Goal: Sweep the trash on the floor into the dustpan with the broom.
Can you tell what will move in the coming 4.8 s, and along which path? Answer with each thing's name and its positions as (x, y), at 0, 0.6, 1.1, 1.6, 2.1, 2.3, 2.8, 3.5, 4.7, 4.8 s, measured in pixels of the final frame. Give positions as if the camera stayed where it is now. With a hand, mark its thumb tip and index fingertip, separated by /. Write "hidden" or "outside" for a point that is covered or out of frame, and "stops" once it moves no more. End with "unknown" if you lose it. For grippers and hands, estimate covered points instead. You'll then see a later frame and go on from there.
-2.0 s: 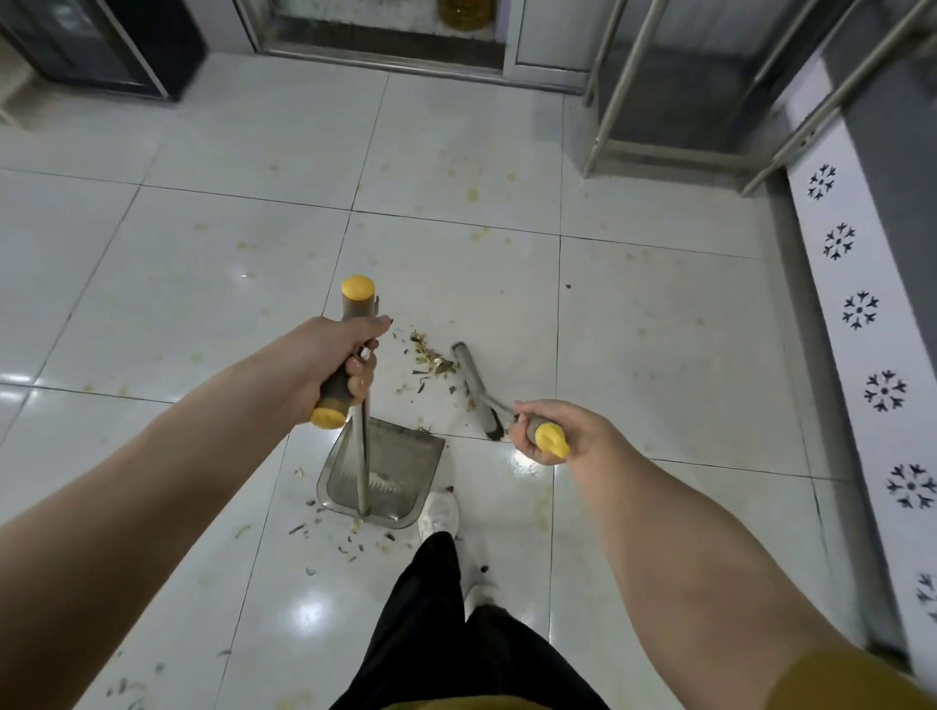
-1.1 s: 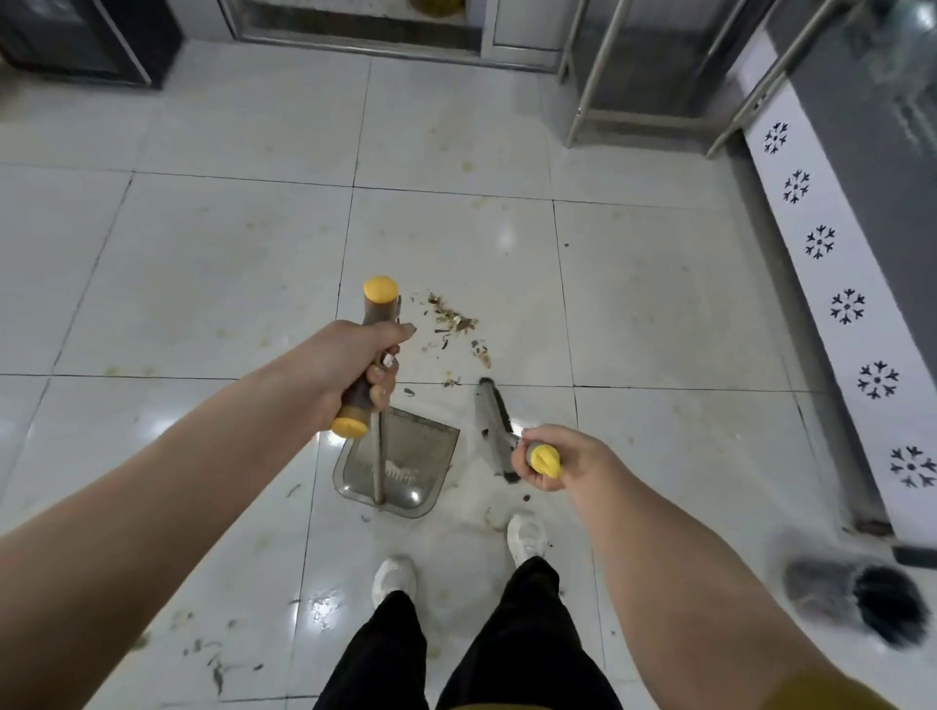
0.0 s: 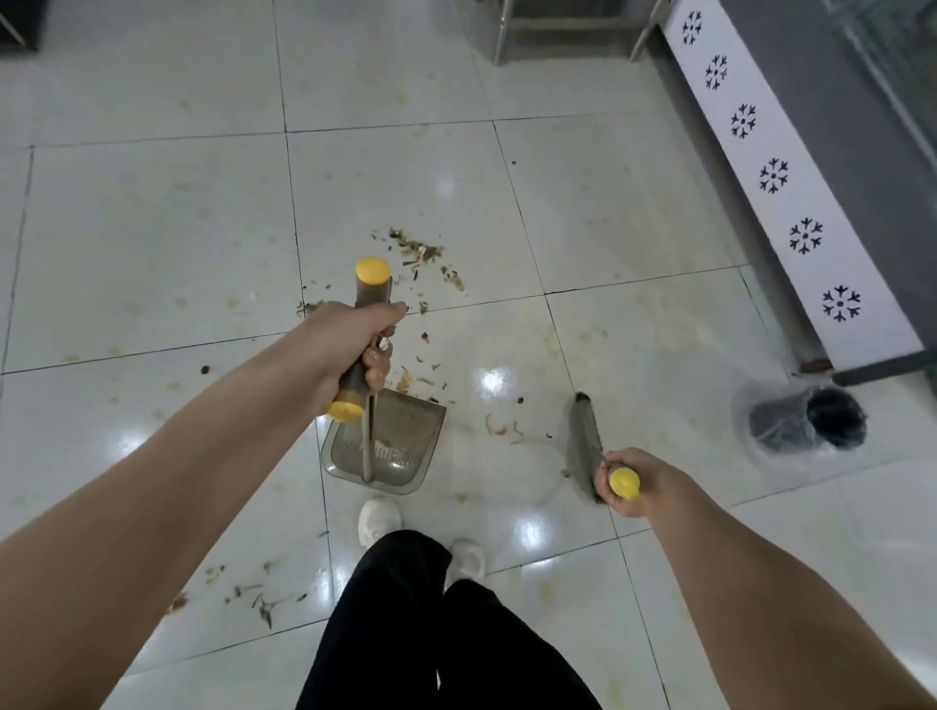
gray long-handled dustpan with yellow caps: (379, 432) (314, 405) (362, 435) (300, 392) (169, 351) (165, 355) (170, 387) (119, 446) outside outside
gray broom with yellow handle tip: (599, 461) (454, 368) (568, 430) (470, 396) (381, 280) (420, 302) (366, 329) (360, 323) outside outside
left hand: (407, 307)/(383, 330) (350, 296)/(317, 308) (388, 314)/(361, 331) (317, 274)/(290, 289) (222, 234)/(179, 243) (207, 233)/(166, 245) (195, 267)/(152, 284) (118, 293)/(74, 323) outside outside
right hand: (603, 457)/(601, 463) (460, 375)/(462, 381) (567, 439)/(567, 450) (453, 409)/(457, 403) (391, 286)/(385, 291) (412, 313)/(411, 306) (374, 324)/(372, 319) (373, 306)/(376, 317) outside outside

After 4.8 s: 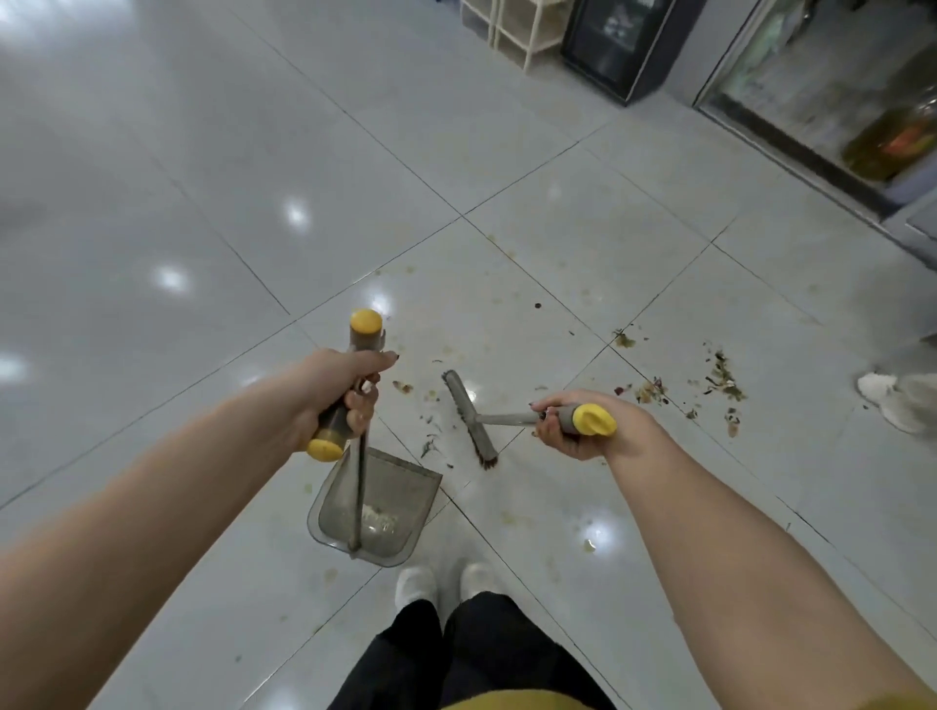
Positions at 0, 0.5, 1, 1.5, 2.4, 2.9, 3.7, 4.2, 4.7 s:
gray long-handled dustpan with yellow caps: (370, 495) (253, 536) (248, 527) (248, 520) (333, 381) (460, 380) (513, 383) (501, 431) (491, 540)
gray broom with yellow handle tip: (512, 419) (398, 445) (393, 447) (422, 436) (446, 373) (518, 360) (532, 371) (594, 378) (498, 435)
left hand: (400, 361)/(372, 376) (257, 404)/(224, 434) (254, 407)/(225, 433) (256, 401)/(227, 427) (303, 314)/(287, 335) (418, 311)/(406, 325) (479, 311)/(464, 324) (477, 347)/(463, 365) (455, 442)/(438, 470)
right hand: (527, 412)/(537, 422) (420, 428)/(418, 448) (413, 457)/(433, 454) (476, 439)/(481, 429) (487, 383)/(506, 391) (567, 364)/(575, 370) (582, 378)/(597, 387) (637, 390)/(660, 403) (527, 467)/(546, 484)

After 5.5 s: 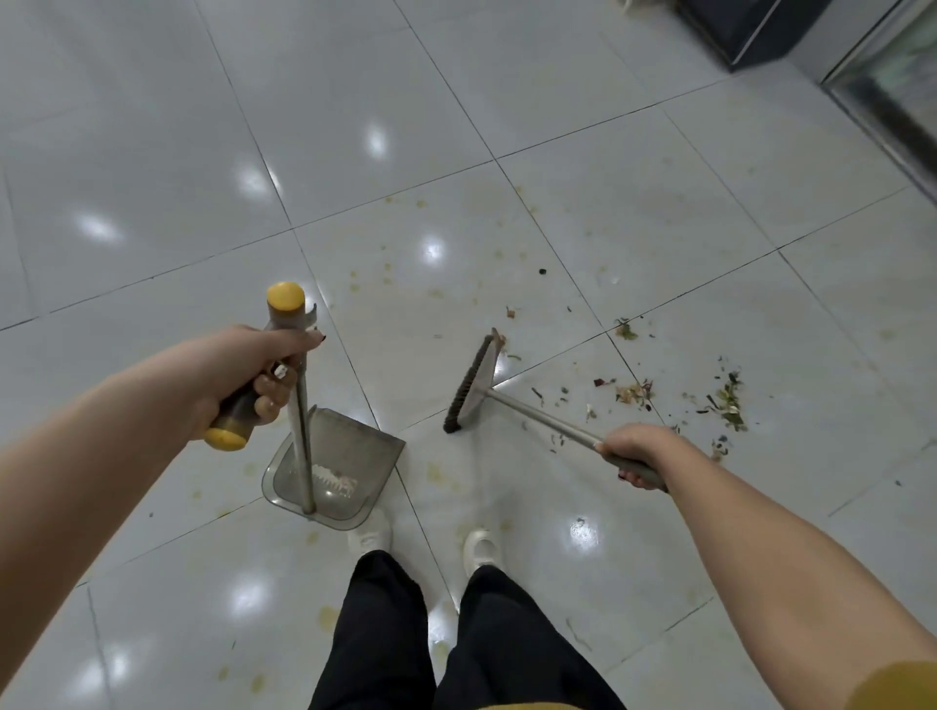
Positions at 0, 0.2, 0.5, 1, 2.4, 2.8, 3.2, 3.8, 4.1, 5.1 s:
gray long-handled dustpan with yellow caps: (325, 457) (391, 455) (432, 447) (433, 442) (672, 302) (650, 285) (692, 214) (729, 192) (727, 185) (757, 217)
gray broom with yellow handle tip: (549, 420) (552, 409) (502, 410) (636, 441) (737, 363) (647, 309) (651, 265) (791, 315) (750, 284) (806, 371)
left hand: (326, 340)/(287, 357) (385, 350)/(354, 371) (436, 351)/(410, 372) (450, 323)/(417, 334) (695, 217)/(677, 219) (671, 196)/(652, 190) (697, 155)/(684, 151) (761, 135)/(744, 126) (754, 123)/(740, 109) (808, 156)/(788, 142)
right hand: (598, 449)/(615, 470) (599, 435)/(621, 462) (529, 427)/(550, 451) (682, 465)/(714, 493) (786, 388)/(803, 410) (678, 339)/(689, 357) (688, 289)/(680, 298) (842, 345)/(849, 359) (798, 320)/(802, 337) (842, 407)/(845, 425)

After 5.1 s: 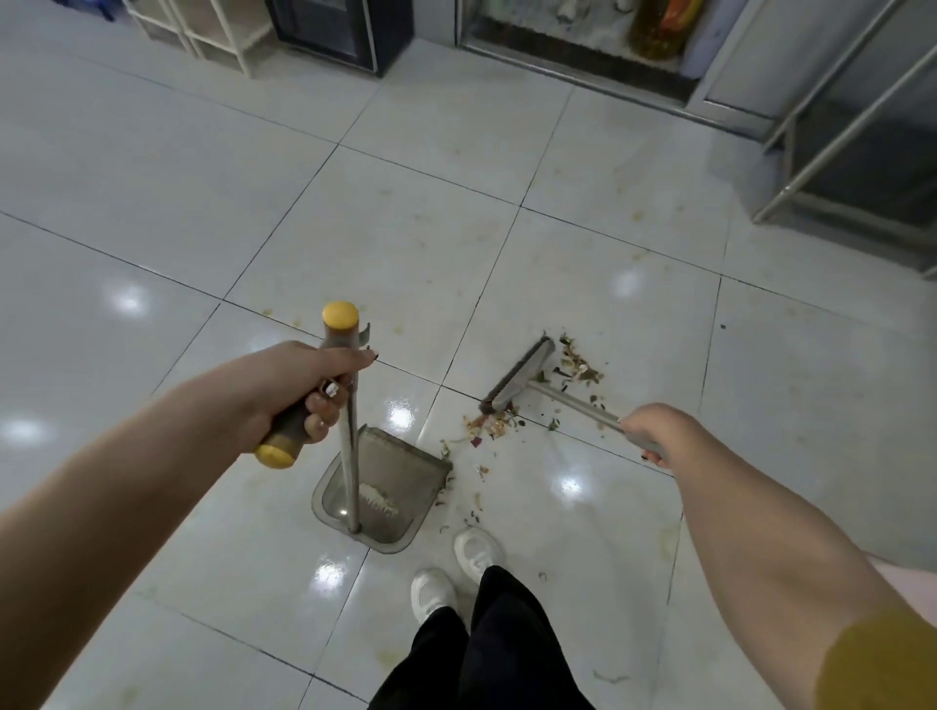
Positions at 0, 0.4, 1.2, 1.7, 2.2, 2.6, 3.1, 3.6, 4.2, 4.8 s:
gray long-handled dustpan with yellow caps: (373, 479) (337, 603) outside outside outside outside outside outside outside outside
gray broom with yellow handle tip: (583, 407) (520, 449) (600, 500) (612, 530) (630, 536) (679, 531) (756, 626) (799, 583) outside outside
left hand: (381, 357)/(341, 378) (352, 445)/(302, 480) (400, 622)/(363, 684) (419, 663)/outside (443, 652)/(401, 702) (521, 658)/outside outside outside outside outside
right hand: (628, 427)/(642, 439) (583, 459)/(605, 471) (663, 483)/(677, 485) (689, 520)/(714, 527) (702, 528)/(710, 512) (746, 530)/(771, 529) (814, 592)/(855, 597) (870, 562)/(850, 544) outside outside

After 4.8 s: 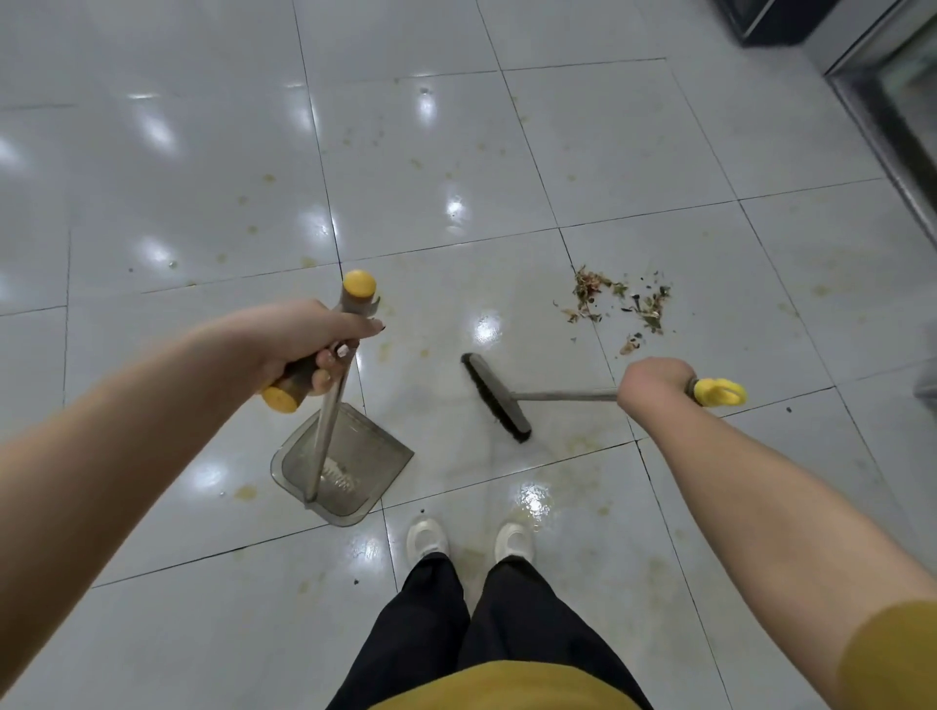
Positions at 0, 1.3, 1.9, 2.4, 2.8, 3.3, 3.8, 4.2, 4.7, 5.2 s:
gray long-handled dustpan with yellow caps: (337, 454) (650, 252) (696, 124) (715, 70) (761, 65) (805, 77) (813, 50) (800, 23) (808, 18) (792, 52)
gray broom with yellow handle tip: (578, 397) (765, 264) (696, 219) (756, 206) (760, 193) (840, 209) (845, 185) (829, 194) (790, 206) (791, 214)
pile of green and brown scraps: (619, 302) (619, 302) (619, 302) (677, 255) (749, 183) (781, 192) (760, 186) (749, 179) stops
left hand: (385, 333)/(348, 347) (659, 173)/(644, 178) (713, 60)/(697, 53) (745, 15)/(730, 2) (793, 17)/(778, 14) (839, 22)/(831, 5) outside outside (846, 6)/outside (824, 39)/(800, 13)
right hand: (650, 396)/(649, 399) (834, 264)/(821, 271) (749, 229)/(749, 240) (817, 209)/(811, 220) (811, 206)/(813, 213) (887, 231)/(900, 236) (894, 210)/(900, 216) (853, 224)/(843, 233) (778, 213)/(775, 224) (791, 214)/(784, 229)

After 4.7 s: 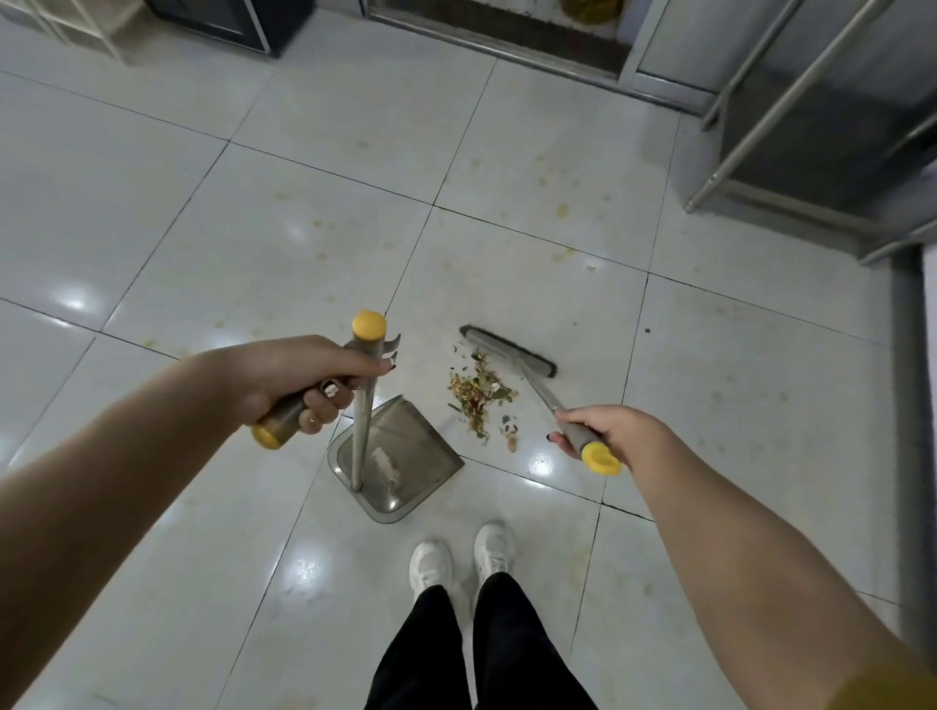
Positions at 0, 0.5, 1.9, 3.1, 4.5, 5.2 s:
gray long-handled dustpan with yellow caps: (387, 452) (406, 430) (397, 462) (380, 458) (352, 572) (375, 665)
gray broom with yellow handle tip: (548, 397) (552, 386) (501, 463) (489, 431) (542, 482) (549, 548)
pile of green and brown scraps: (480, 394) (480, 394) (403, 452) (391, 456) (367, 558) (390, 640)
left hand: (412, 395)/(353, 385) (415, 359)/(355, 376) (416, 368)/(375, 377) (383, 361)/(351, 369) (358, 475)/(311, 492) (362, 567)/(324, 594)
right hand: (549, 422)/(557, 430) (552, 387)/(564, 410) (526, 470)/(548, 500) (513, 430)/(531, 455) (553, 487)/(561, 515) (555, 555)/(565, 571)

